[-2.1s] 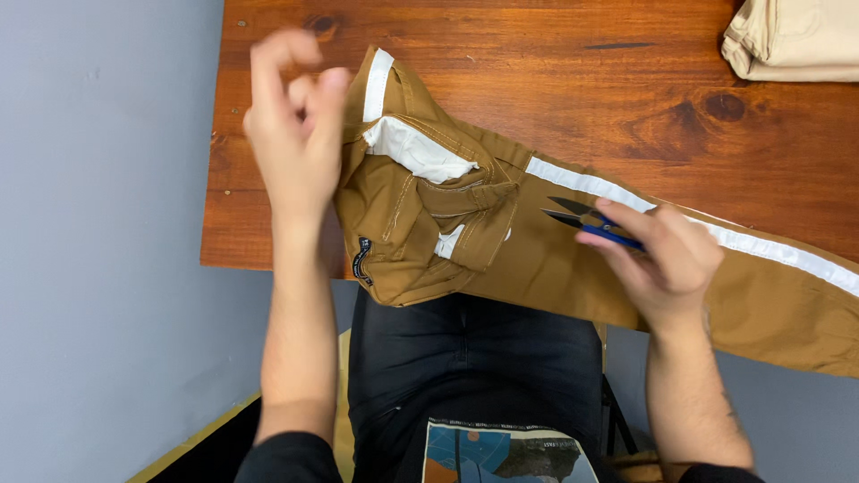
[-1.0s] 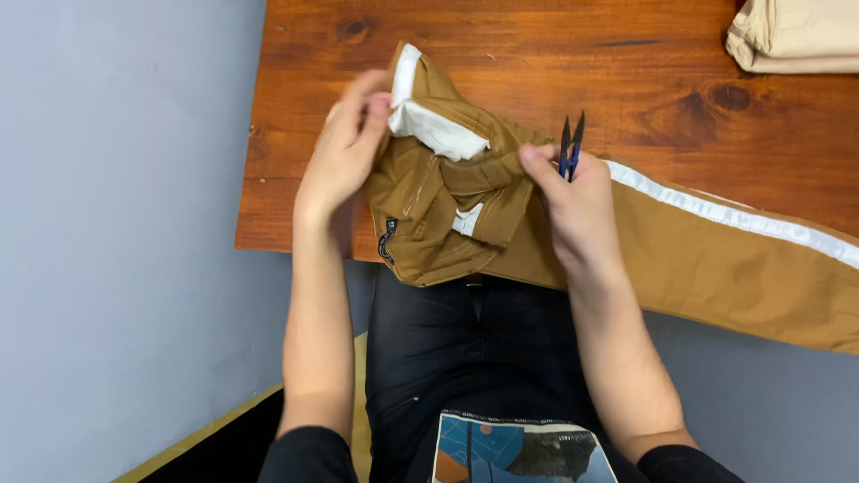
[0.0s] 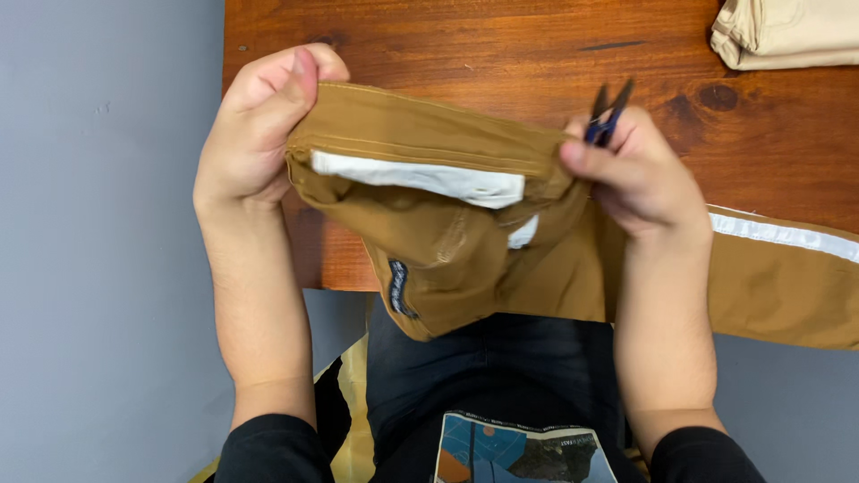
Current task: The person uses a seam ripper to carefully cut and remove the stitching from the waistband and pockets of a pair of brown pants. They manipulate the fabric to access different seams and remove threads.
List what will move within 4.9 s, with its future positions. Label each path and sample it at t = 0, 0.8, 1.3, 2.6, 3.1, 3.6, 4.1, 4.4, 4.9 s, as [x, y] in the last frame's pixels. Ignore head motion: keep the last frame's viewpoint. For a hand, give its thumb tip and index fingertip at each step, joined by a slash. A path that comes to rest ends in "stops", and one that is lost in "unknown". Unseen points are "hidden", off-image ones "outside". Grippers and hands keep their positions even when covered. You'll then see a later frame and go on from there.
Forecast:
brown pants with white side stripes: [537, 255] [534, 246] [544, 248] [513, 229] stops
blue-handled thread snips: [604, 121] [646, 77] [640, 101] [456, 283] [440, 281] [443, 283] [516, 286] [470, 290] [437, 280]
left hand: [314, 55]/[334, 107] [367, 175]/[404, 145] [324, 117]/[305, 87] [392, 286]/[406, 291] [396, 294]/[406, 288] [398, 299]/[406, 296] [384, 284]/[364, 280] [413, 278]/[407, 276] [408, 284]/[403, 288]
right hand: [560, 157]/[591, 167] [598, 83]/[597, 116] [585, 116]/[594, 139] [458, 306]/[457, 267] [443, 304]/[442, 270] [447, 303]/[443, 276] [509, 306]/[512, 272] [472, 313]/[471, 275] [439, 303]/[437, 269]

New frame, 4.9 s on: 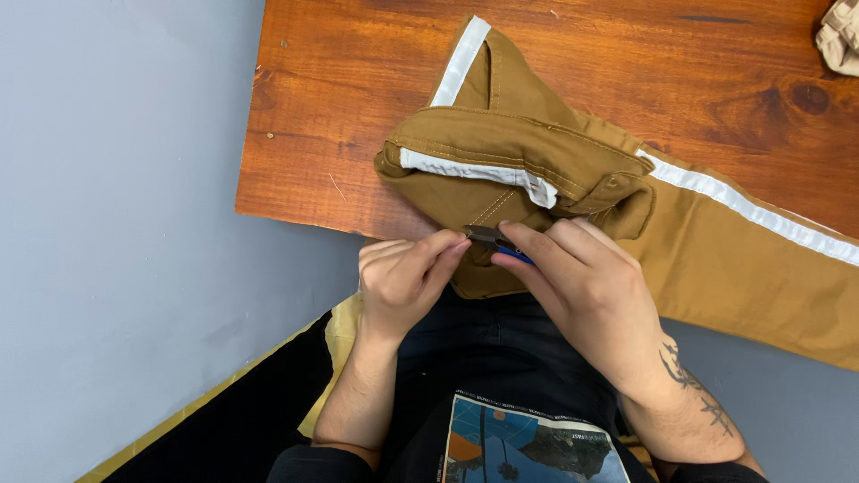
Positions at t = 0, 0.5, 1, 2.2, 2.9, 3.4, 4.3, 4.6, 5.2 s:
brown pants with white side stripes: [597, 199] [597, 199] [597, 199] [639, 234] [644, 217] stops
blue-handled thread snips: [503, 244] [501, 247] [711, 247] [715, 39] [661, 280] [605, 313] [595, 297] [586, 299] [588, 300]
left hand: [463, 244]/[457, 248] [454, 253]/[450, 248] [366, 184]/[356, 153] [532, 132]/[555, 89] [549, 310]/[552, 260] [544, 289]/[546, 286] [526, 291]/[531, 304] [507, 288]/[524, 315] [519, 306]/[540, 334]
right hand: [500, 269]/[506, 232] [504, 270]/[507, 237] [636, 268]/[694, 226] [665, 40]/[692, 57] [654, 303]/[652, 266] [603, 341]/[614, 296] [597, 314]/[594, 280] [594, 306]/[590, 275] [598, 304]/[591, 276]

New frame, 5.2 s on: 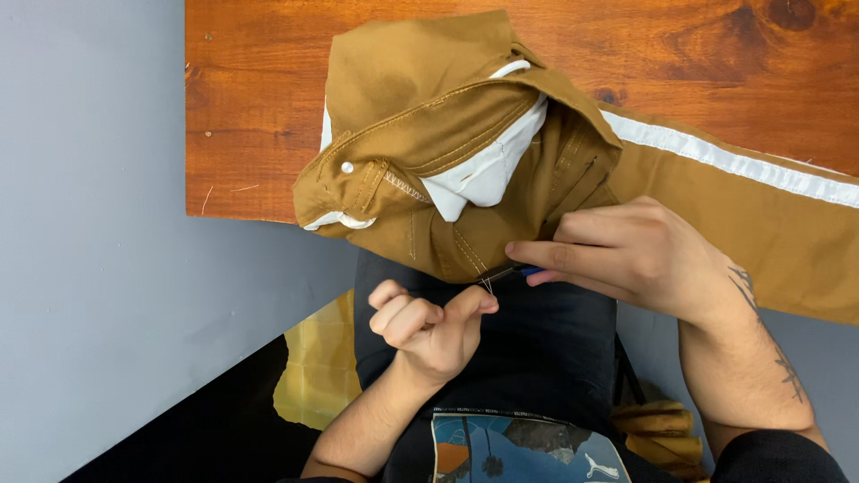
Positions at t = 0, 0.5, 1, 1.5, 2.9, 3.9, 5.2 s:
brown pants with white side stripes: [564, 168] [564, 168] [564, 168] [564, 168] [552, 110] [565, 146] [570, 146]
blue-handled thread snips: [517, 271] [512, 272] [602, 275] [686, 208] [505, 180] [536, 232] [579, 247]
left hand: [456, 283]/[484, 310] [475, 294]/[486, 321] [224, 266]/[181, 259] [282, 93]/[293, 58] [323, 76]/[339, 100] [449, 217]/[451, 200] [517, 234]/[521, 210]
right hand: [531, 274]/[515, 245] [528, 270]/[513, 254] [609, 297]/[600, 244] [622, 227]/[681, 188] [462, 195]/[459, 199] [511, 219]/[507, 233] [512, 226]/[534, 200]

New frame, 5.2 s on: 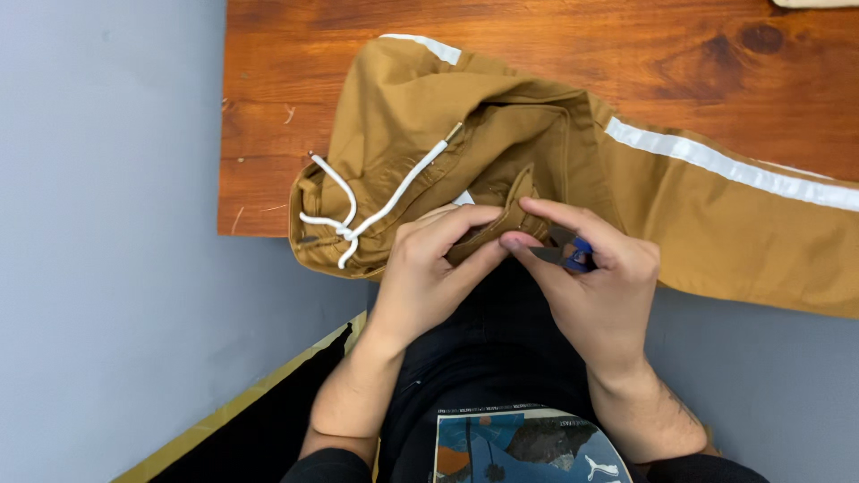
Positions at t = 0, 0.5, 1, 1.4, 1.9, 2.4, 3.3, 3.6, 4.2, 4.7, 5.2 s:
brown pants with white side stripes: [550, 161] [560, 143] [552, 141] [549, 153] [549, 149] [552, 158] stops
blue-handled thread snips: [569, 255] [567, 259] [584, 225] [560, 241] [571, 236] [518, 243] [511, 252] [513, 248] [518, 248] stops
left hand: [510, 246]/[511, 224] [534, 207]/[532, 195] [482, 207]/[500, 180] [453, 260]/[490, 204] [457, 233]/[448, 235] [441, 190]/[433, 196] [474, 236]/[487, 225] [476, 232]/[487, 228] [486, 231]/[494, 227] [496, 232]/[503, 230] [501, 233]/[506, 228]
right hand: [505, 239]/[522, 214] [547, 206]/[546, 211] [569, 230]/[576, 206] [547, 259]/[549, 235] [552, 253]/[554, 244] [508, 266]/[516, 230] [505, 272]/[522, 255] [502, 264]/[518, 247] [504, 264]/[528, 268] [499, 259]/[534, 274] [506, 254]/[542, 277]

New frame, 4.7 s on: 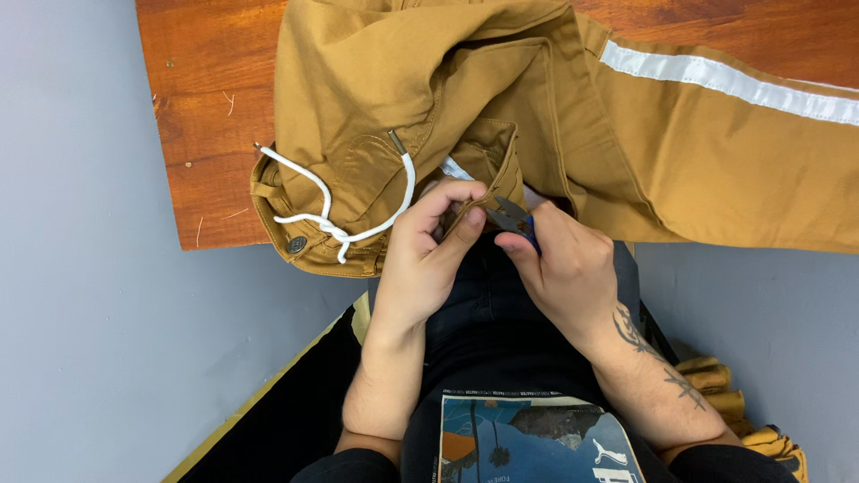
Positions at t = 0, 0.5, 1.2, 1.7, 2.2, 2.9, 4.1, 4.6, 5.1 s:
blue-handled thread snips: [517, 221] [518, 217] [558, 217] [525, 205] [517, 200] [519, 201] [515, 199] [523, 211] [524, 204]
left hand: [488, 211]/[496, 207] [493, 211]/[498, 205] [484, 209]/[490, 199] [481, 207]/[490, 188] [485, 207]/[489, 189] [496, 209]/[496, 191] [480, 207]/[486, 189] [461, 188]/[468, 176] [477, 190]/[482, 178]
right hand: [495, 239]/[536, 252] [502, 233]/[545, 254] [538, 241]/[580, 251] [501, 218]/[548, 243] [499, 213]/[537, 241] [504, 211]/[546, 247] [502, 209]/[542, 243] [501, 225]/[556, 249] [505, 218]/[552, 250]

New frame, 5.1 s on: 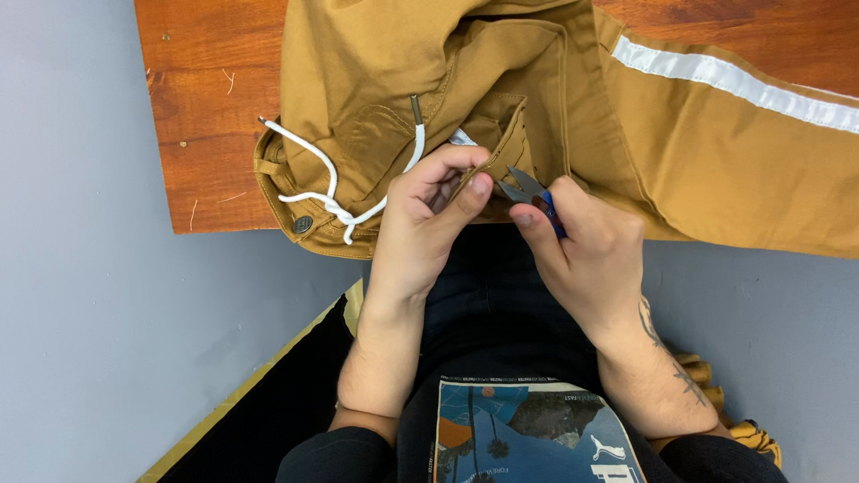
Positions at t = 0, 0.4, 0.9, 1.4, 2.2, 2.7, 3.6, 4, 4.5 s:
brown pants with white side stripes: [564, 114] [566, 115] [566, 115] [555, 113] [541, 82] [528, 83] [554, 97] [557, 101] [559, 103]
blue-handled thread snips: [534, 196] [538, 197] [559, 200] [487, 198] [525, 154] [514, 168] [538, 166] [542, 167] [544, 171]
left hand: [491, 179]/[495, 167] [497, 183]/[498, 171] [470, 179]/[481, 160] [408, 194]/[390, 184] [435, 178]/[442, 160] [442, 182]/[460, 173] [497, 162]/[505, 145] [502, 161]/[508, 144] [506, 164]/[513, 147]
right hand: [516, 208]/[560, 243] [519, 206]/[569, 251] [547, 216]/[590, 254] [442, 238]/[448, 181] [525, 179]/[520, 149] [500, 215]/[527, 151] [526, 191]/[547, 187] stops

